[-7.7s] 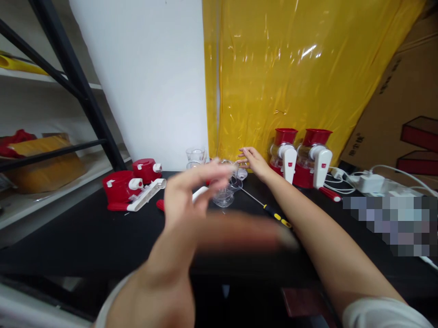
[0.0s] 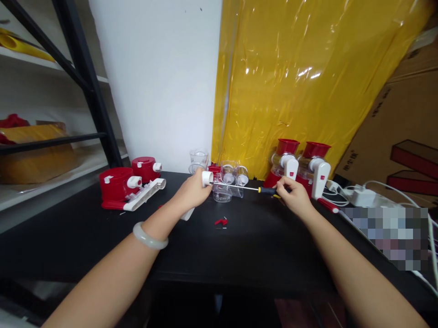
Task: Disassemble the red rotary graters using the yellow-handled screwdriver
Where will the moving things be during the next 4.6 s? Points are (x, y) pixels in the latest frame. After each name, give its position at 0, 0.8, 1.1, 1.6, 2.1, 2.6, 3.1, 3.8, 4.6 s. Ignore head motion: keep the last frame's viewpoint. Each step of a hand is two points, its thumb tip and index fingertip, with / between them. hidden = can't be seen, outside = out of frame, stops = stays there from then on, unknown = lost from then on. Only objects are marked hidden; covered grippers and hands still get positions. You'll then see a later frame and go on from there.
white crank arm: (196, 196) (193, 203) (192, 203) (201, 194) (199, 199) (197, 198) (195, 200) (193, 205) (198, 202)
left hand: (211, 185)/(207, 178) (212, 191)/(208, 183) (211, 195)/(209, 188) (214, 187)/(210, 179) (214, 189)/(209, 181) (212, 187)/(206, 179) (210, 191)/(206, 183) (212, 197)/(208, 190) (214, 191)/(209, 182)
right hand: (275, 184)/(277, 191) (278, 189)/(279, 194) (275, 191)/(278, 197) (267, 187)/(269, 194) (269, 187)/(271, 202) (268, 187)/(275, 200) (268, 189)/(274, 199) (269, 191)/(271, 196) (268, 187)/(271, 203)

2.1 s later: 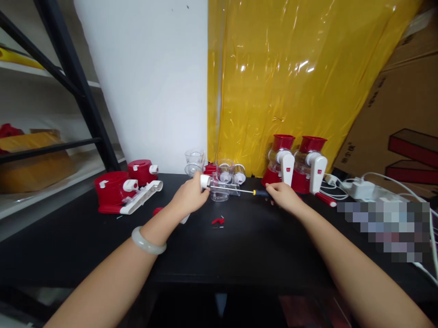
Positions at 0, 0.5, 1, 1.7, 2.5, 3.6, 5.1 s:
left hand: (209, 189)/(204, 181) (207, 187)/(201, 180) (206, 191)/(202, 183) (208, 197)/(204, 190) (209, 191)/(204, 182) (210, 191)/(205, 183) (211, 188)/(206, 180)

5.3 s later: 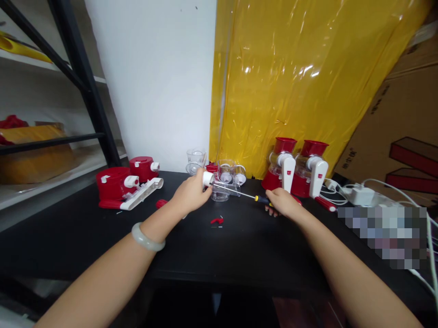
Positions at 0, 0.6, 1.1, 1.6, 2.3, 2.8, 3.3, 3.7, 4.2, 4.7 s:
white crank arm: (198, 195) (193, 203) (197, 194) (196, 194) (193, 200) (199, 190) (195, 197) (195, 197) (196, 194) (194, 198)
right hand: (265, 191)/(267, 209) (266, 188)/(271, 198) (261, 190)/(261, 202) (260, 190)/(263, 207) (260, 189)/(264, 200) (256, 193)/(259, 211) (259, 189)/(265, 203) (258, 188)/(260, 198) (257, 193)/(259, 209) (258, 190)/(266, 204)

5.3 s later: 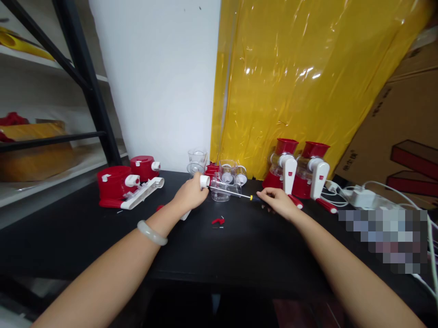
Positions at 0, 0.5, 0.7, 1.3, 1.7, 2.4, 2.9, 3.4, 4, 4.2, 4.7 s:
white crank arm: (195, 199) (198, 196) (196, 199) (197, 196) (202, 192) (197, 198) (202, 191) (196, 202) (202, 190) (199, 193) (196, 203)
right hand: (256, 192)/(260, 201) (254, 195)/(263, 215) (255, 195)/(263, 211) (256, 190)/(262, 208) (261, 189)/(265, 210) (261, 191)/(264, 201) (261, 191)/(266, 209) (264, 189)/(268, 199) (256, 194)/(263, 213) (259, 191)/(266, 209) (262, 190)/(270, 200)

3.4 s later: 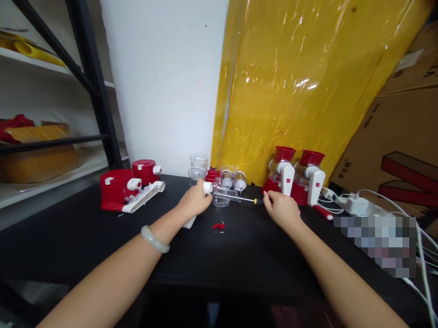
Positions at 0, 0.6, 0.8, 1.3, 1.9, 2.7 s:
white crank arm: (198, 206) (204, 194) (200, 198) (198, 208) (206, 196) (196, 204)
left hand: (208, 195)/(206, 188) (209, 192)/(208, 181) (208, 192)/(207, 184) (209, 197)/(206, 191) (212, 192)/(213, 181) (204, 193)/(204, 186)
right hand: (264, 194)/(268, 204) (256, 199)/(263, 218) (259, 196)/(265, 214) (262, 195)/(270, 206) (262, 200)/(267, 218) (257, 200)/(261, 211)

